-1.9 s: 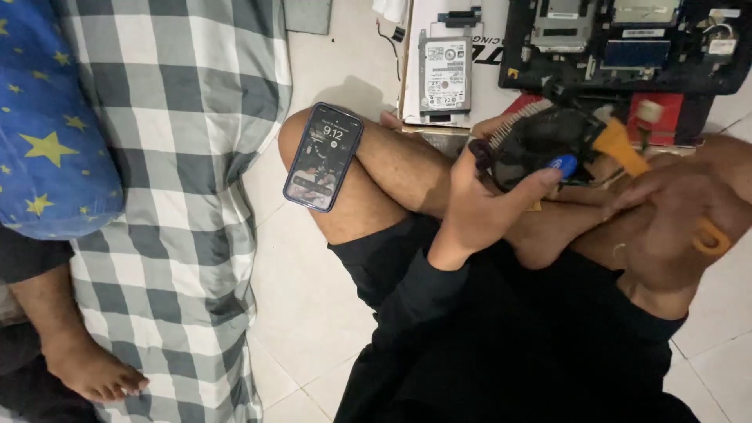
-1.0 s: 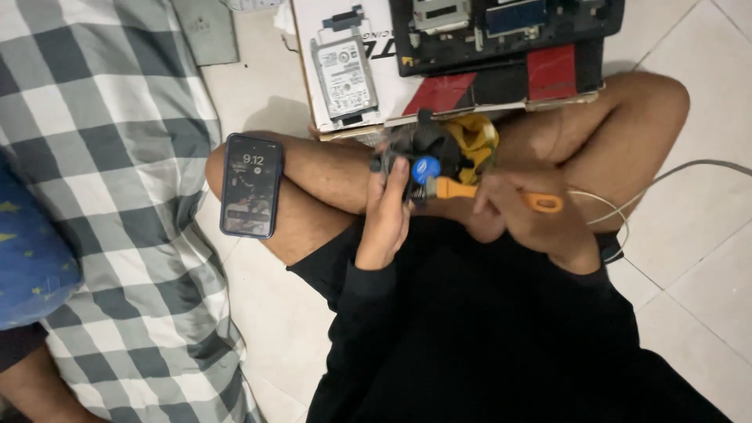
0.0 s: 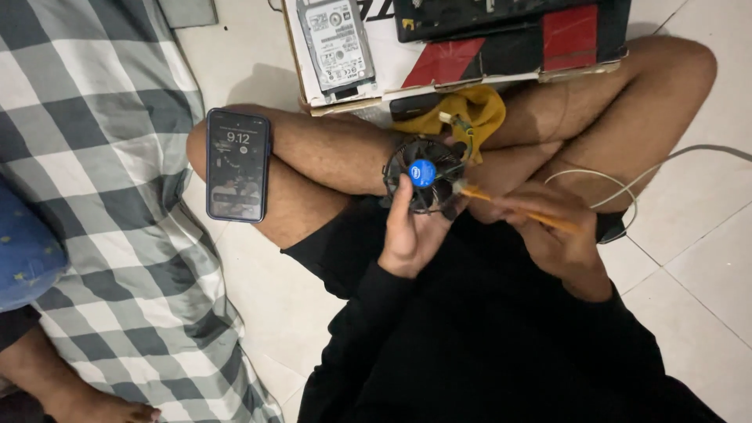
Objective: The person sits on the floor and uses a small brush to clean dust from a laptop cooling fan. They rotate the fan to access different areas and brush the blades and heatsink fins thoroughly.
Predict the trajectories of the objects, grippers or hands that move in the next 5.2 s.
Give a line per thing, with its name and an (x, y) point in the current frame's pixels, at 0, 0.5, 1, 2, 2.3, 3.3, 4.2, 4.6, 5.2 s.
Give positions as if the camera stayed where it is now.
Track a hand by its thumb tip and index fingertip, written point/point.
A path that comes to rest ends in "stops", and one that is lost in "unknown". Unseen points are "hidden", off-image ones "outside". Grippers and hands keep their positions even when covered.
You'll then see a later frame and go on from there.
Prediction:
black cooling fan with blue label and heatsink: (423, 175) (435, 193) (436, 192) (443, 192) (447, 189) stops
small orange brush: (519, 210) (524, 219) (536, 223) (548, 213) (547, 207) (555, 220) (537, 208) (550, 209) (556, 217)
left hand: (401, 168)/(443, 152) (420, 190)/(455, 170) (421, 190)/(452, 170) (431, 193)/(455, 166) (434, 191)/(459, 161) (433, 184)/(463, 167) (432, 184)/(454, 174) (434, 190)/(455, 178) (432, 186)/(461, 183)
right hand: (506, 210)/(501, 199) (492, 213)/(489, 206) (509, 220)/(494, 214) (535, 211)/(508, 213) (535, 204)/(514, 202) (544, 221)/(507, 219) (522, 207)/(497, 205) (541, 209)/(510, 205) (546, 222)/(511, 218)

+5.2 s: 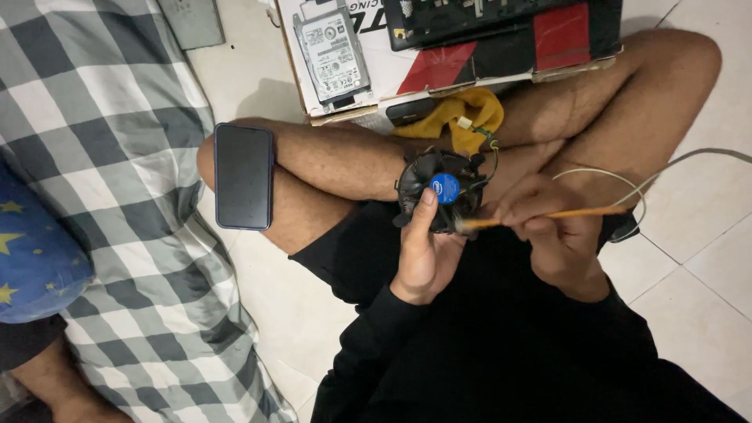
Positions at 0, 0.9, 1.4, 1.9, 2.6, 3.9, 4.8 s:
small orange brush: (543, 217) (541, 221) (521, 229) (531, 226) (523, 221) (536, 229) (543, 231)
left hand: (425, 192)/(454, 188) (420, 189)/(454, 175) (405, 189)/(444, 166) (401, 193)/(436, 173) (416, 210)/(439, 177) (406, 187)/(447, 169) (408, 183)/(452, 168)
right hand: (532, 223)/(501, 221) (532, 223)/(501, 221) (498, 223)/(484, 212) (507, 231)/(487, 221) (501, 228)/(481, 214) (527, 240)/(497, 233) (534, 244)/(501, 233)

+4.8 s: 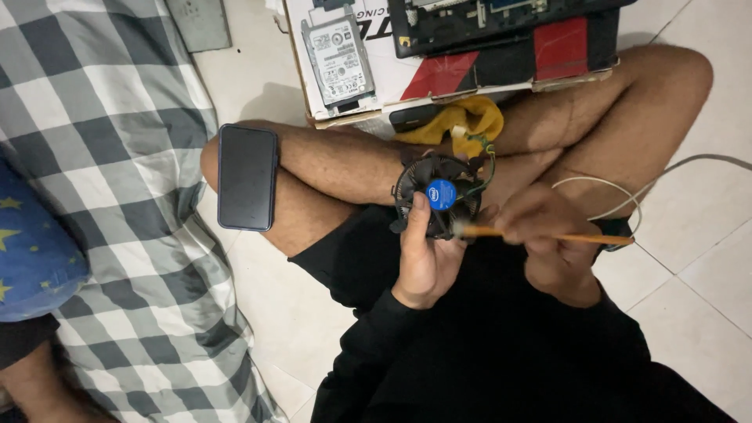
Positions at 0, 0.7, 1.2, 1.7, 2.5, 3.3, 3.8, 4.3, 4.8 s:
small orange brush: (544, 235) (527, 250) (533, 233) (520, 242) (516, 219) (521, 241) (518, 238) (524, 219) (567, 193)
left hand: (412, 187)/(455, 173) (416, 190)/(457, 175) (411, 194)/(451, 177) (414, 184)/(451, 168) (400, 178)/(438, 149) (409, 182)/(452, 158) (414, 195)/(424, 152) (416, 194)/(427, 147) (468, 217)/(459, 177)
right hand: (536, 246)/(503, 237) (518, 264)/(485, 251) (520, 245)/(491, 231) (503, 250)/(473, 240) (499, 214)/(479, 212) (513, 249)/(478, 241) (503, 237)/(488, 229) (518, 223)/(492, 216) (569, 182)/(545, 209)

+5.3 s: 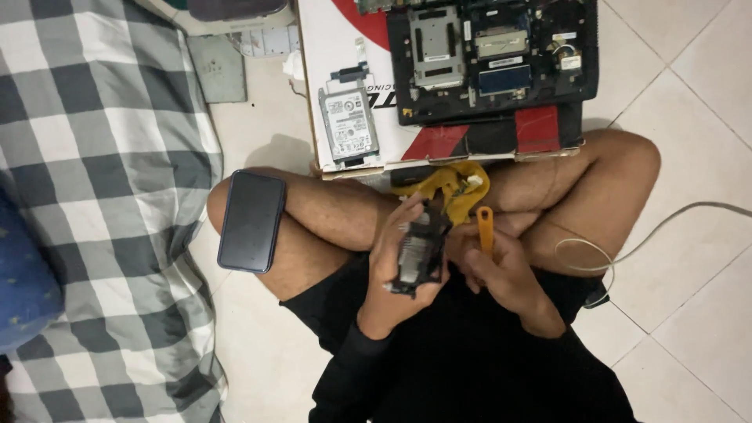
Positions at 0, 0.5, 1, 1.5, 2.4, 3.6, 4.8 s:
black cooling fan with blue label and heatsink: (423, 248) (449, 246) (456, 243) (454, 245) (457, 244) (493, 232) (453, 165)
small orange brush: (486, 243) (478, 225) (485, 220) (493, 215) (493, 213) (551, 182) (533, 177)
left hand: (448, 255)/(419, 208) (462, 279)/(450, 204) (480, 303)/(434, 215) (476, 283)/(428, 212) (476, 286)/(434, 217) (456, 228)/(469, 207) (457, 171)/(420, 106)
right hand: (465, 247)/(457, 257) (465, 230)/(456, 243) (487, 223)/(451, 213) (479, 237)/(453, 212) (487, 243)/(462, 211) (500, 173)/(486, 203) (520, 158)/(495, 149)

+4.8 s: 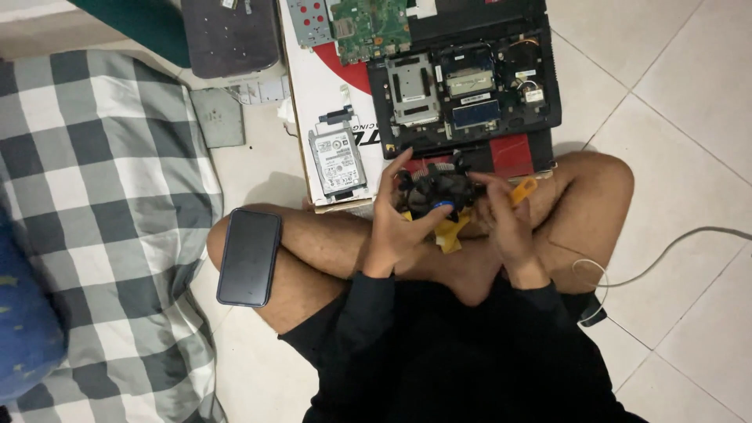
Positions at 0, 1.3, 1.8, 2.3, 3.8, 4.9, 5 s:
black cooling fan with blue label and heatsink: (436, 193) (411, 171) (412, 161) (411, 163) (410, 162) (406, 161) (402, 163)
small orange brush: (512, 200) (479, 141) (476, 143) (476, 139) (478, 141) (454, 147) (446, 153)
left hand: (438, 198)/(401, 142) (421, 177)/(403, 157) (419, 170)/(401, 154) (415, 166)/(395, 150) (421, 164)/(400, 153) stops
right hand: (499, 182)/(476, 176) (478, 130)/(468, 131) (488, 136)/(469, 132) (485, 134)/(474, 134) (485, 131)/(473, 134) (443, 143)/(433, 158) (433, 147)/(425, 158)

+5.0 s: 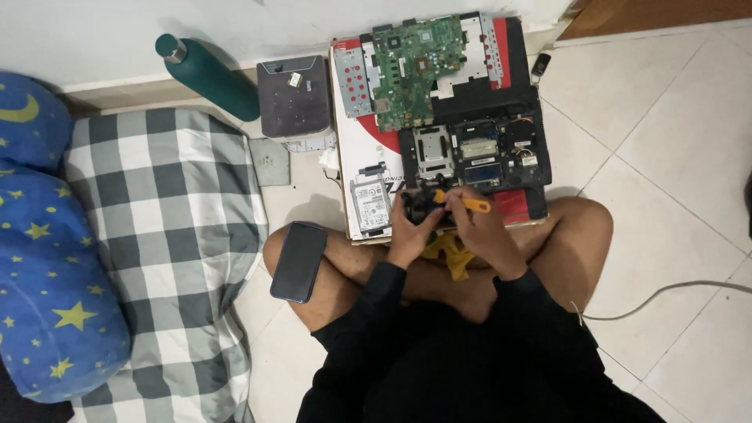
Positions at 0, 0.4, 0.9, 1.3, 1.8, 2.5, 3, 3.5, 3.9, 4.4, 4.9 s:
black cooling fan with blue label and heatsink: (425, 206) (430, 202) (433, 250) (439, 258) (441, 253) (420, 251) (425, 246) stops
small orange brush: (461, 201) (483, 192) (530, 254) (517, 254) (517, 258) (532, 243) (507, 255) (506, 245) (506, 246) (503, 239) (537, 229)
left hand: (440, 206)/(425, 194) (436, 206)/(419, 195) (437, 241)/(433, 228) (447, 256)/(447, 233) (445, 258)/(435, 234) (395, 243)/(400, 241) (405, 238)/(406, 233) (401, 239)/(401, 240) (400, 238)/(402, 238) (403, 236)/(403, 238) (408, 233)/(406, 236)
right hand: (451, 197)/(444, 204) (472, 183)/(463, 182) (515, 244)/(504, 251) (507, 247)/(497, 253) (493, 256)/(493, 257) (520, 242)/(505, 250) (483, 255)/(477, 255) (478, 243)/(475, 251) (485, 248)/(479, 258) (485, 238)/(482, 245) (522, 215)/(515, 237)

